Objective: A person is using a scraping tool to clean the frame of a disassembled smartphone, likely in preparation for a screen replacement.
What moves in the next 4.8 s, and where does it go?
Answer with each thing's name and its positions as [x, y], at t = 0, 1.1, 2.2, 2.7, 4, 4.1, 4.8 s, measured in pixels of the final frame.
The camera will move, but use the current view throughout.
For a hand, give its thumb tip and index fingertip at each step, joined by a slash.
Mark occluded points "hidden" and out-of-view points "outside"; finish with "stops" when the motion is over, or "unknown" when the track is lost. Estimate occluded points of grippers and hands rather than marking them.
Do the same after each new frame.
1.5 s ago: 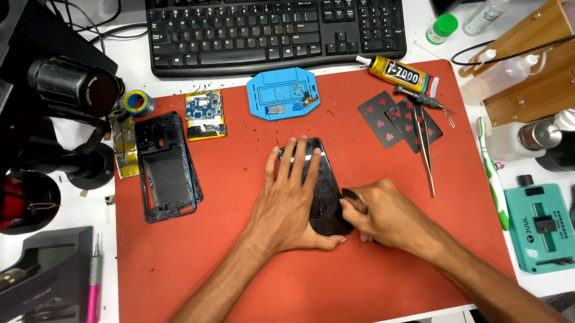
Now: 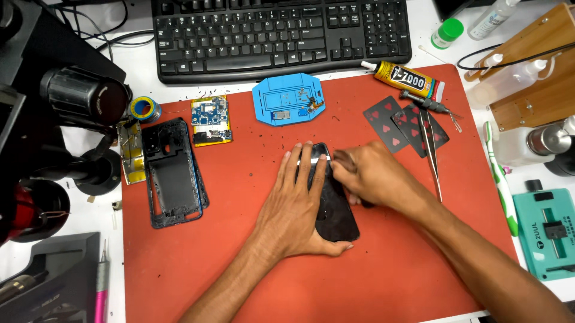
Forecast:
thin metal scraping tool: [346, 164] [339, 147] [338, 146] [367, 218] [377, 186] [378, 187] [359, 212]
left hand: [350, 247]/[326, 157] [350, 247]/[323, 156] [350, 247]/[323, 156] [351, 245]/[323, 159] [351, 245]/[346, 175] [349, 245]/[351, 185] [335, 206]/[335, 197]
right hand: [336, 164]/[354, 181] [327, 143]/[342, 161] [327, 145]/[338, 161] [354, 218]/[377, 237] [354, 181]/[362, 193] [354, 181]/[363, 193] [350, 197]/[350, 203]

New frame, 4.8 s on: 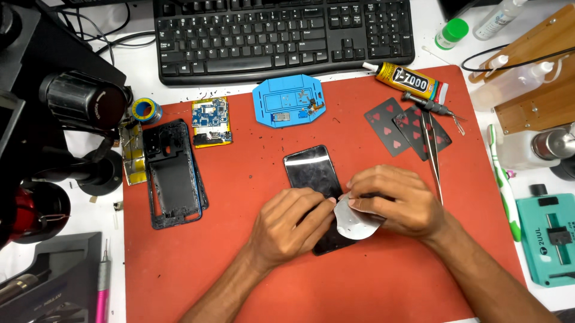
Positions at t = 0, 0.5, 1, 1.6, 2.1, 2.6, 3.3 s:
thin metal scraping tool: [358, 217] [357, 210] [372, 171] [359, 152] [348, 154] [356, 167] [353, 177]
left hand: [333, 210]/[334, 202] [323, 204]/[333, 199] [296, 186]/[301, 184] [292, 174]/[286, 164] [317, 191]/[310, 176] [324, 194]/[324, 183] [321, 204]/[327, 197]
right hand: [349, 202]/[349, 208] [341, 200]/[350, 208] [347, 178]/[358, 178] [343, 162]/[345, 151] [337, 162]/[338, 158] [333, 185]/[338, 182] [333, 200]/[337, 193]

